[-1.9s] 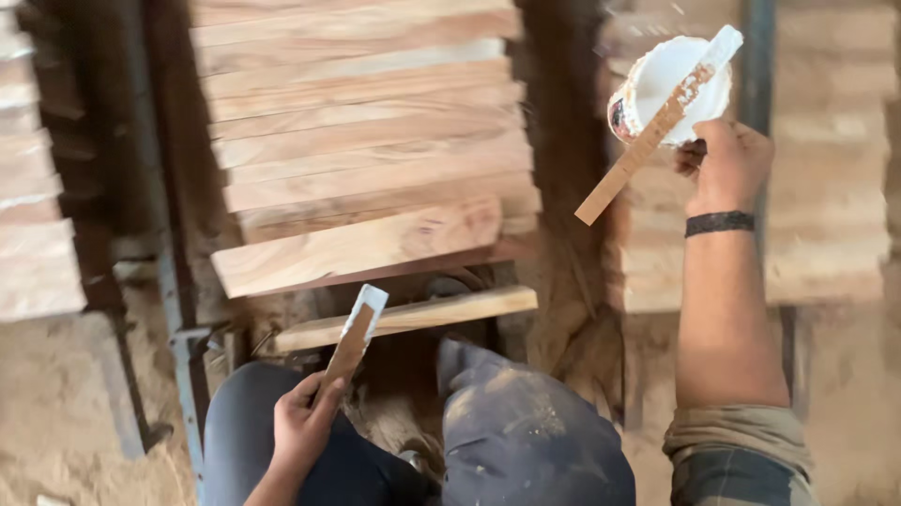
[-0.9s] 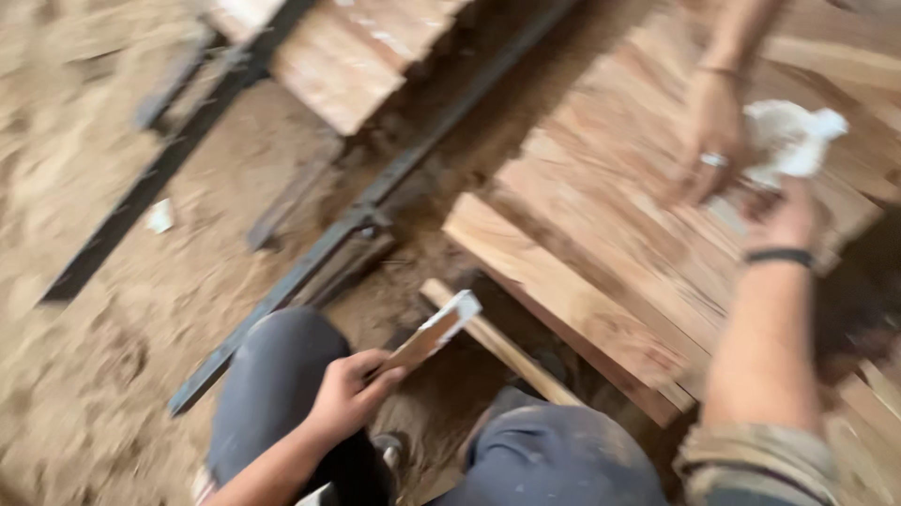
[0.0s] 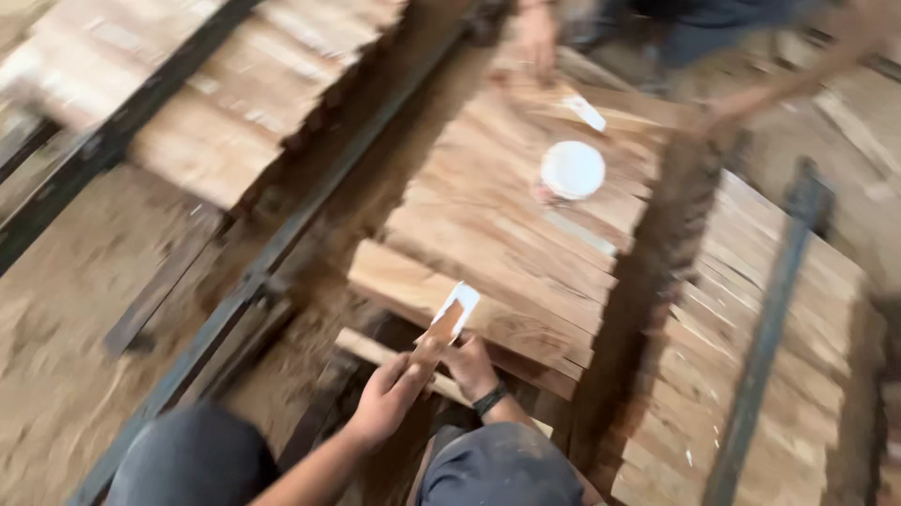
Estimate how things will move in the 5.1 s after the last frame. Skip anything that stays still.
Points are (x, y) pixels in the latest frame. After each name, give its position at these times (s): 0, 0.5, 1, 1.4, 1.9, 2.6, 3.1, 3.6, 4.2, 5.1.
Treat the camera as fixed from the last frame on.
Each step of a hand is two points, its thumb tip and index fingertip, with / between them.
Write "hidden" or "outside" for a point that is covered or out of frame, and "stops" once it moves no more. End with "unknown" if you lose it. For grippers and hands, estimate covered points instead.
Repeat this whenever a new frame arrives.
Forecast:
flat wooden glue spreader: (443, 323) (476, 342) (508, 369) (414, 311) (355, 324) stops
left hand: (421, 372)/(433, 370) (441, 378)/(455, 385) (466, 391)/(478, 398) (382, 356)/(397, 358) (336, 359)/(352, 359) (344, 364)/(358, 368) (335, 362)/(350, 364) (343, 354)/(357, 359) (337, 352)/(350, 349) (339, 361)/(354, 359)
right hand: (431, 341)/(430, 337) (467, 371)/(454, 359) (481, 393)/(477, 385) (518, 360)/(512, 360) (547, 331)/(547, 319) (534, 256)/(562, 220) (514, 236)/(537, 208) (474, 328)/(483, 304) (481, 327)/(492, 304) (508, 265)/(516, 261)

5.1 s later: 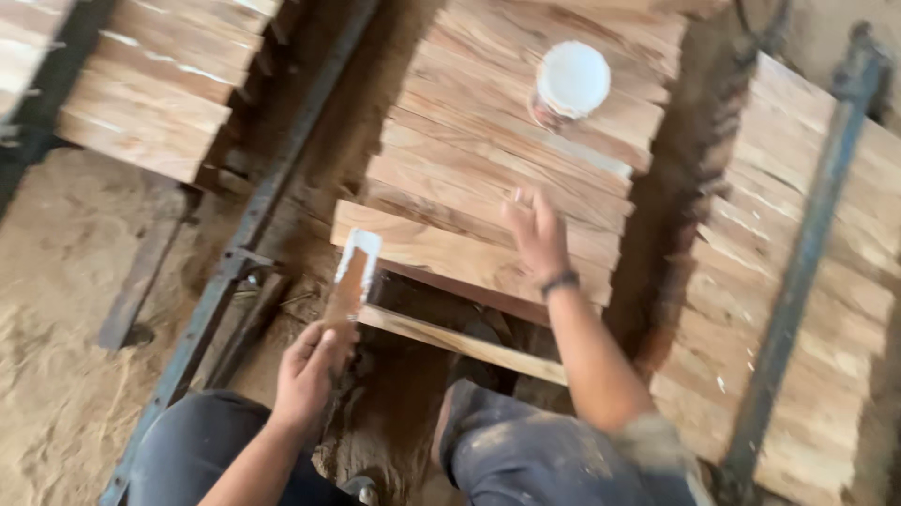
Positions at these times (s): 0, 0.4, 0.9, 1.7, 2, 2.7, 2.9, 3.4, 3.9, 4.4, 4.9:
flat wooden glue spreader: (349, 287) (474, 276) (507, 283) (618, 194) (624, 94) (600, 96) (595, 114) (586, 125) (581, 128) (586, 133) (590, 126)
left hand: (333, 332)/(349, 328) (443, 324)/(447, 310) (424, 266)/(399, 206) (421, 272)/(406, 206) stops
right hand: (505, 206)/(514, 200) (455, 305)/(441, 303) (522, 309)/(542, 298) (640, 235)/(644, 220) (649, 111)/(649, 111) (612, 98)/(611, 97) (614, 119)/(604, 116) (602, 134)/(596, 140) (590, 127)/(581, 128) (596, 150)/(589, 148) (595, 95)/(648, 68)

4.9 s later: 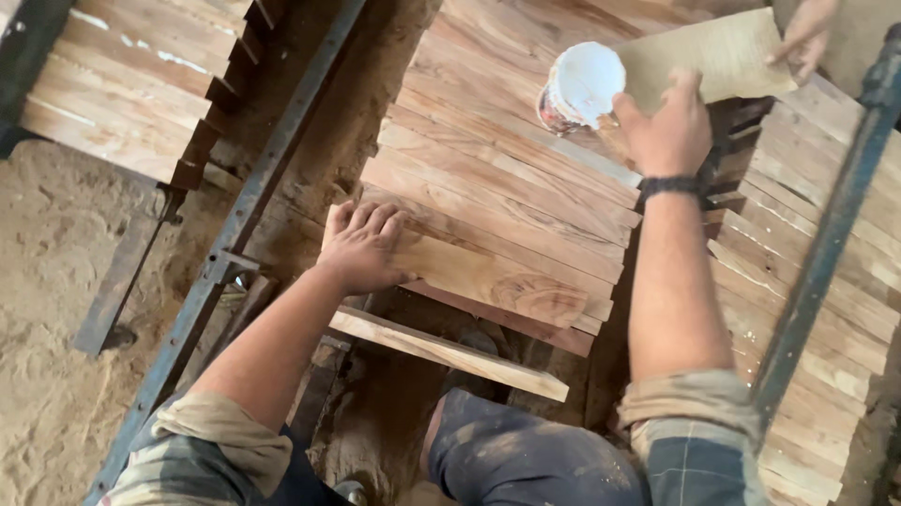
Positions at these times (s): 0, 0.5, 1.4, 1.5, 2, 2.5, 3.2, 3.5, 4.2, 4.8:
white glue tub: (581, 87) (570, 90) (608, 60) (613, 66) (591, 89) (547, 100) (557, 99) stops
right hand: (609, 95)/(668, 67) (553, 107)/outside (600, 81)/outside (602, 90)/outside (581, 113)/(619, 4) (542, 129)/(566, 21) (533, 268)/(561, 201) (467, 343)/(480, 289) (595, 232)/(634, 197) (599, 124)/(599, 130)

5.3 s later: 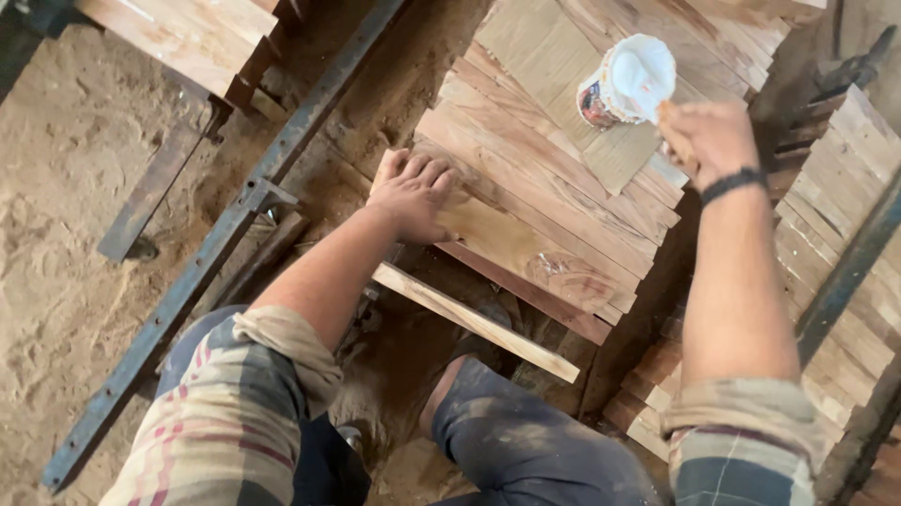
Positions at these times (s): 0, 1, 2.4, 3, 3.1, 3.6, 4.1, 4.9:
flat wooden glue spreader: (662, 112) (654, 228) (527, 268) (547, 275) (587, 290) (616, 292) (617, 292) (522, 260)
left hand: (448, 241)/(453, 169) (453, 240)/(454, 163) (413, 242)/(419, 151) outside/(372, 497) outside outside outside outside
right hand: (674, 112)/(665, 118) (666, 250)/(662, 245) (519, 311)/(535, 279) (530, 314)/(548, 286) (565, 320)/(589, 294) (581, 316)/(615, 295) (584, 313)/(615, 294) (508, 288)/(529, 254)

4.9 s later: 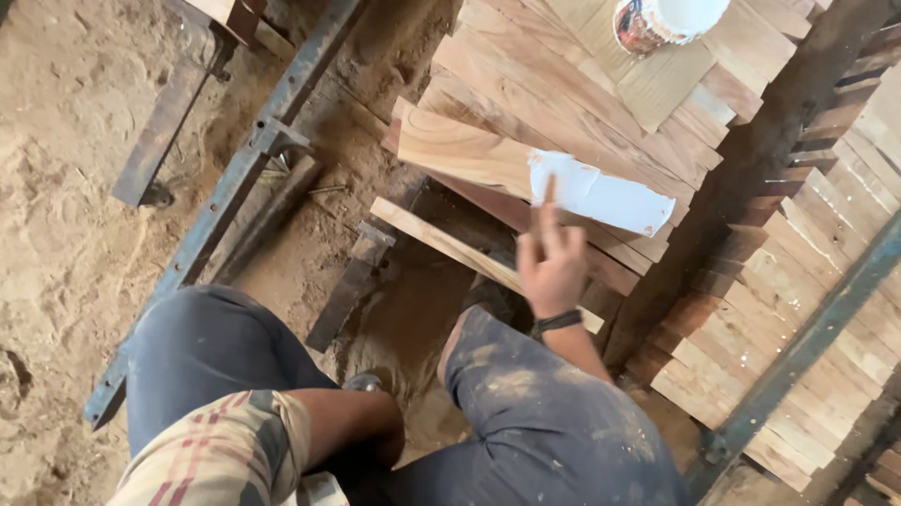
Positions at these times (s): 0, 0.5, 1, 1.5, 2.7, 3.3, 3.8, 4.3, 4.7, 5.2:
flat wooden glue spreader: (546, 201) (488, 204) (622, 251) (659, 215) (540, 208) (574, 198) (549, 194) (679, 202) (632, 197) (529, 169)
wooden plank with a knot: (532, 171) (532, 171) (528, 174) (555, 174) (557, 168) stops
left hand: (403, 485)/(393, 480) (368, 189)/(363, 175) (401, 158)/(423, 104) (442, 210)/(430, 138) (444, 200)/(427, 126) (445, 202)/(427, 126) (443, 206)/(425, 130) (433, 204)/(416, 129) (435, 200)/(418, 118) (440, 201)/(424, 120)
right hand: (530, 233)/(553, 196) (497, 252)/(507, 214) (595, 277)/(628, 259) (637, 244)/(658, 226) (546, 259)/(556, 230) (569, 244)/(584, 214) (548, 246)/(562, 217) (648, 225)/(672, 205) (597, 234)/(623, 209) (534, 224)/(546, 187)

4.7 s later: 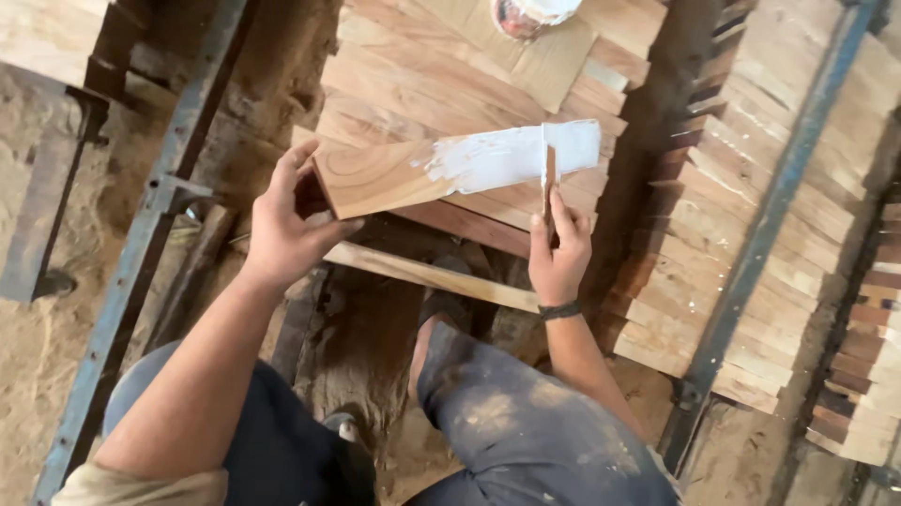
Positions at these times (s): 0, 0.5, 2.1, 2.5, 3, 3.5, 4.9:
flat wooden glue spreader: (549, 176) (443, 171) hidden outside (573, 14) (561, 110) (420, 197)
wooden plank with a knot: (459, 163) (463, 162) (463, 148) (459, 160) (459, 163) (460, 155) (486, 150)
left hand: (356, 222)/(316, 143) (361, 221)/(322, 144) (363, 193)/(329, 123) (352, 220)/(324, 142) (349, 218)/(318, 143) (361, 207)/(325, 135) (384, 198)/(329, 122)
right hand: (526, 219)/(544, 189) (462, 222)/(464, 184) unknown

